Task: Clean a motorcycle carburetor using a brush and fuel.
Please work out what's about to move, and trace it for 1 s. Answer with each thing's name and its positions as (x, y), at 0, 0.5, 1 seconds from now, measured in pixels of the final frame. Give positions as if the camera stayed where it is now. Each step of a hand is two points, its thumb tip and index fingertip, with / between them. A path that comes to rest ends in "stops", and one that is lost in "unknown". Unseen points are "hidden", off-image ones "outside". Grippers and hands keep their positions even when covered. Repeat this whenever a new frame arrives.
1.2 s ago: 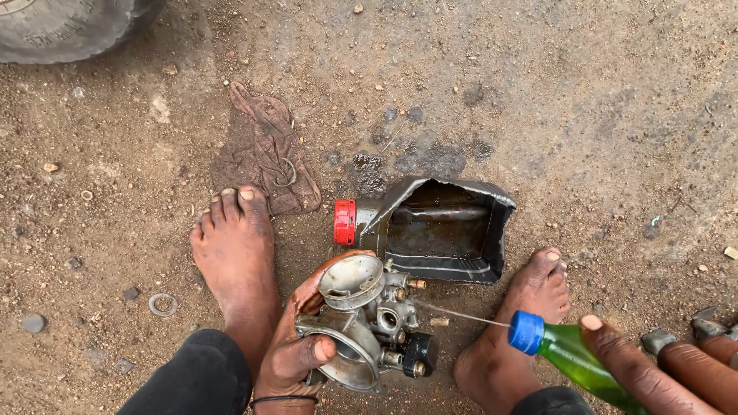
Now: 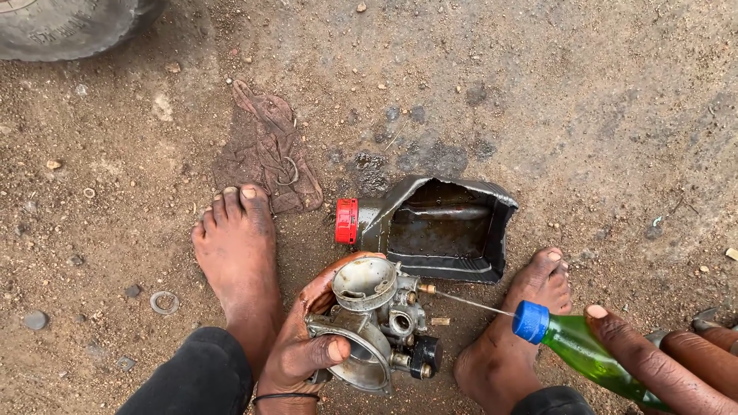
metal motorcycle carburetor: (375, 324) (378, 325) (391, 310)
left hand: (248, 221)/(240, 189) (251, 219)/(242, 190) (355, 317)/(383, 251)
right hand: (636, 384)/(603, 312) (630, 393)/(596, 317) (618, 375)/(592, 306)

